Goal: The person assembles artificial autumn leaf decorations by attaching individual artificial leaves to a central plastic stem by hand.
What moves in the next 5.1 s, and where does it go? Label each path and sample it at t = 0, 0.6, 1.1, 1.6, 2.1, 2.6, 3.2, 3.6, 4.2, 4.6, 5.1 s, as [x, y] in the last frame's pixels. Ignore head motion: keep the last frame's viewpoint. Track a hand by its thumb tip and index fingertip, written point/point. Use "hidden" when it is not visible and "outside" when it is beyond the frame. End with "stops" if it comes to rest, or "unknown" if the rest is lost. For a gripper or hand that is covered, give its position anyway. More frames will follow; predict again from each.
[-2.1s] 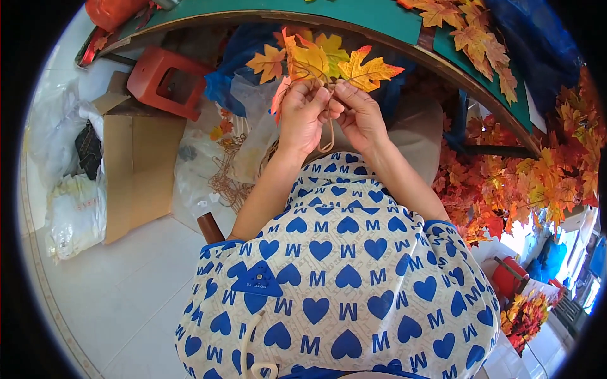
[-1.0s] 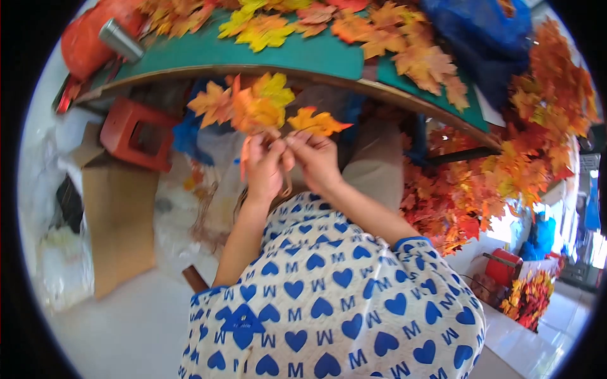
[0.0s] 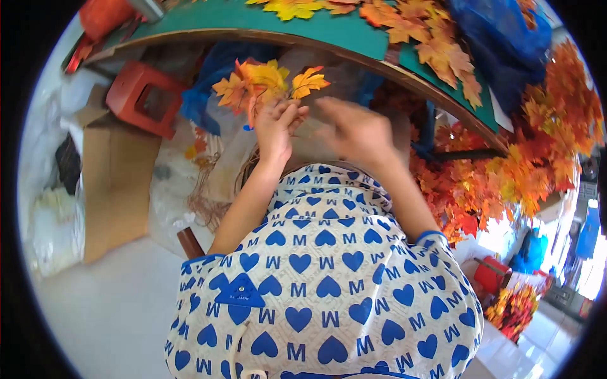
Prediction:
plastic stem with autumn leaves: [266, 89] [287, 83] [288, 93] [288, 87] [273, 106] [291, 91] [292, 91] [286, 98] [288, 99] [289, 104] [261, 85]
pale orange leaf sprig: [469, 85] [459, 67] [512, 77] [343, 93] [330, 101] [337, 115] [336, 114] [329, 118] [329, 117] [319, 123] hidden
left hand: [290, 105]/[284, 94] [301, 119]/[291, 93] [291, 114]/[289, 103] [299, 116]/[308, 107] [308, 123]/[312, 117] [325, 126]/[324, 109] [326, 128]/[319, 102] [316, 128]/[318, 117] [306, 127]/[309, 115] [308, 135]/[308, 120] [295, 101]/[289, 85]
right hand: [334, 124]/[336, 100] [471, 76]/[472, 74] [511, 84]/[515, 82] [357, 96]/[357, 93] [345, 110]/[340, 109] [340, 116]/[335, 115] [335, 119]/[334, 117] [329, 126]/[338, 117] [327, 129]/[333, 119] [319, 134]/[325, 123] [307, 118]/[321, 90]

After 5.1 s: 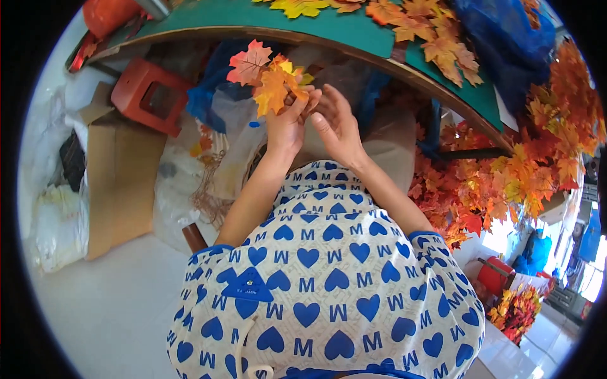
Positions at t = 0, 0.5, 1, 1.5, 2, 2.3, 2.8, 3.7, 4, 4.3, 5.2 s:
plastic stem with autumn leaves: [272, 80] [253, 82] [261, 92] [280, 94] [287, 96] [286, 97] [290, 94] [292, 93] [292, 93] [293, 95] [283, 85]
coral and orange leaf sprig: outside outside outside outside outside outside outside outside outside [371, 16] [380, 17]
left hand: [306, 96]/[300, 81] [271, 84]/[271, 74] [267, 96]/[274, 86] [288, 113]/[292, 107] [287, 120]/[289, 116] [284, 127]/[285, 123] [289, 117]/[290, 114] [295, 115]/[296, 114] [295, 116]/[295, 113] [296, 116]/[297, 114] [290, 95]/[292, 92]
right hand: [318, 113]/[331, 86] [301, 118]/[292, 111] [303, 122]/[303, 112] [306, 128]/[300, 117] [374, 0]/outside outside outside [395, 11]/[389, 3] outside [383, 16]/[381, 6] outside

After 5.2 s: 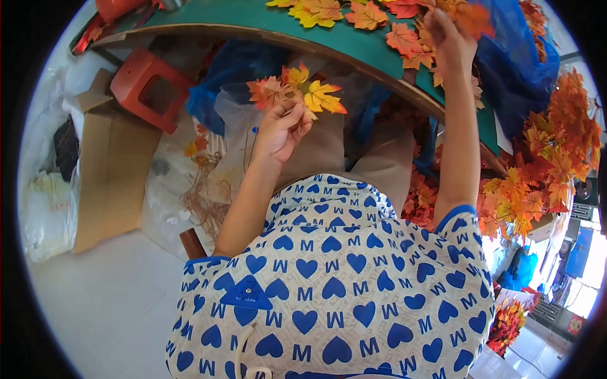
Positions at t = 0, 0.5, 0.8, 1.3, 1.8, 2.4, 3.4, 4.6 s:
plastic stem with autumn leaves: [294, 93] [322, 94] [325, 95] [323, 95] [322, 90] [326, 99] [315, 102] [293, 88]
red-orange leaf sprig: [461, 15] [343, 102] [343, 103] [342, 104] [337, 102] [332, 109] hidden hidden
red and burgundy leaf sprig: hidden hidden hidden hidden hidden hidden outside [346, 102]
left hand: [301, 104]/[302, 100] [325, 119]/[322, 109] [326, 121]/[322, 109] [325, 121]/[321, 112] [322, 116]/[318, 107] [312, 121]/[312, 116] [306, 133]/[316, 139] [322, 121]/[313, 94]
right hand: [440, 16]/[435, 17] [341, 109]/[337, 110] [342, 112]/[341, 115] [340, 114]/[341, 118] [336, 113]/[334, 110] [330, 128]/[328, 126] outside [329, 109]/[327, 107]

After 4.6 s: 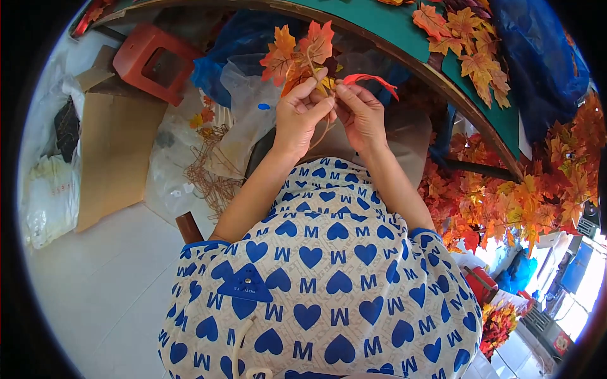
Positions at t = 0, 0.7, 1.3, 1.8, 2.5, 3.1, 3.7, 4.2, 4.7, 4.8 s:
plastic stem with autumn leaves: [303, 63] [304, 65] [305, 66] [318, 69] [304, 69] [305, 71] [302, 64] [333, 77] stops
red and burgundy leaf sprig: [362, 81] [360, 89] [343, 87] [338, 65] hidden hidden hidden hidden hidden hidden
yellow speckled leaf sprig: outside outside outside outside outside outside [338, 76] [398, 94] [411, 114] [407, 116]
left hand: [334, 102]/[326, 71] [332, 104]/[326, 76] [317, 90]/[310, 82] [317, 99]/[324, 95] [310, 99]/[311, 92] [309, 98]/[311, 92] [325, 91]/[326, 79] [340, 114]/[343, 92] [351, 111]/[359, 103] [351, 112]/[357, 102]
right hand: [343, 88]/[341, 85] [340, 97]/[343, 92] [336, 100]/[335, 90] [335, 107]/[337, 100] outside outside [348, 75]/[338, 71] [404, 101]/[401, 102] [395, 106]/[389, 101] [386, 108]/[380, 103]

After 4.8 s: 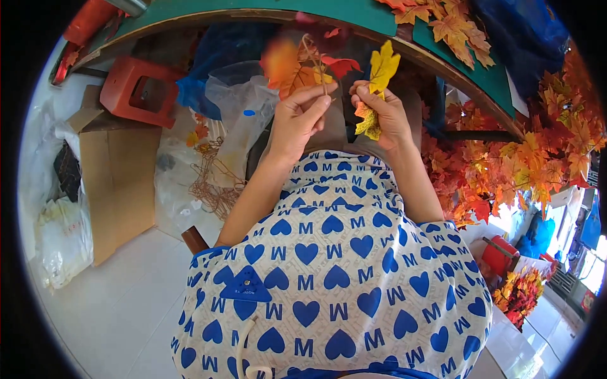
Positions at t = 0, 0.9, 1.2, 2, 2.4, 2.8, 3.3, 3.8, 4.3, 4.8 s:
plastic stem with autumn leaves: [305, 64] [311, 67] [312, 70] [312, 70] [311, 71] [315, 71] [313, 70] [315, 66] [324, 70] [328, 58]
yellow speckled leaf sprig: [377, 89] [359, 101] [355, 103] [352, 105] [355, 111] [355, 111] [352, 107] [348, 100] [362, 99] [356, 76]
left hand: [327, 99]/[332, 87] [334, 109]/[340, 92] [333, 107]/[338, 91] [334, 109]/[339, 93] [335, 107]/[340, 92] [332, 111]/[340, 97] [331, 108]/[340, 94] [325, 102]/[333, 90] [309, 116]/[316, 107] [310, 105]/[315, 101]
right hand: [362, 87]/[357, 84] [348, 99]/[345, 96] [349, 99]/[342, 98] [347, 101]/[343, 101] [345, 106]/[346, 102] [342, 111]/[345, 108] [340, 111]/[344, 108] [336, 105]/[337, 101] [353, 85]/[351, 81] [350, 65]/[342, 77]

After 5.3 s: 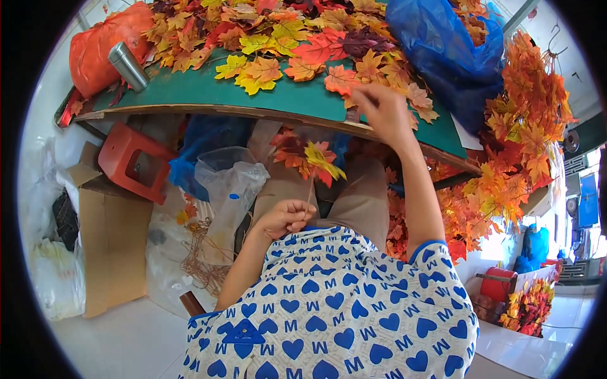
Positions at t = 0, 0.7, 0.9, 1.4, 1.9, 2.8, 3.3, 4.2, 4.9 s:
plastic stem with autumn leaves: [308, 159] [281, 150] [281, 147] [266, 142] [278, 147] [278, 150] [278, 151] [268, 148] [267, 151]
yellow speckled leaf sprig: [322, 159] [278, 138] [273, 133] [269, 126] [275, 127] [274, 130] [275, 131] [250, 131] [245, 151]
orange and red leaf sprig: [322, 45] [323, 45] [342, 40] [274, 160] [277, 165] [291, 163] [292, 167] [272, 162] [277, 165]
left hand: [304, 216]/[310, 211] [283, 190]/[287, 181] [282, 184]/[287, 174] [280, 178]/[279, 171] [283, 180]/[283, 174] [287, 181]/[284, 169] [286, 182]/[283, 169] [271, 176]/[267, 171] [278, 182]/[278, 174]
right hand: [352, 100]/[349, 95] [340, 48]/[342, 49] [363, 38]/[361, 35] [288, 170]/[286, 167] [294, 175]/[291, 172] [298, 171]/[296, 168] [299, 173]/[295, 171] [283, 193]/[277, 189] [292, 202]/[293, 193]

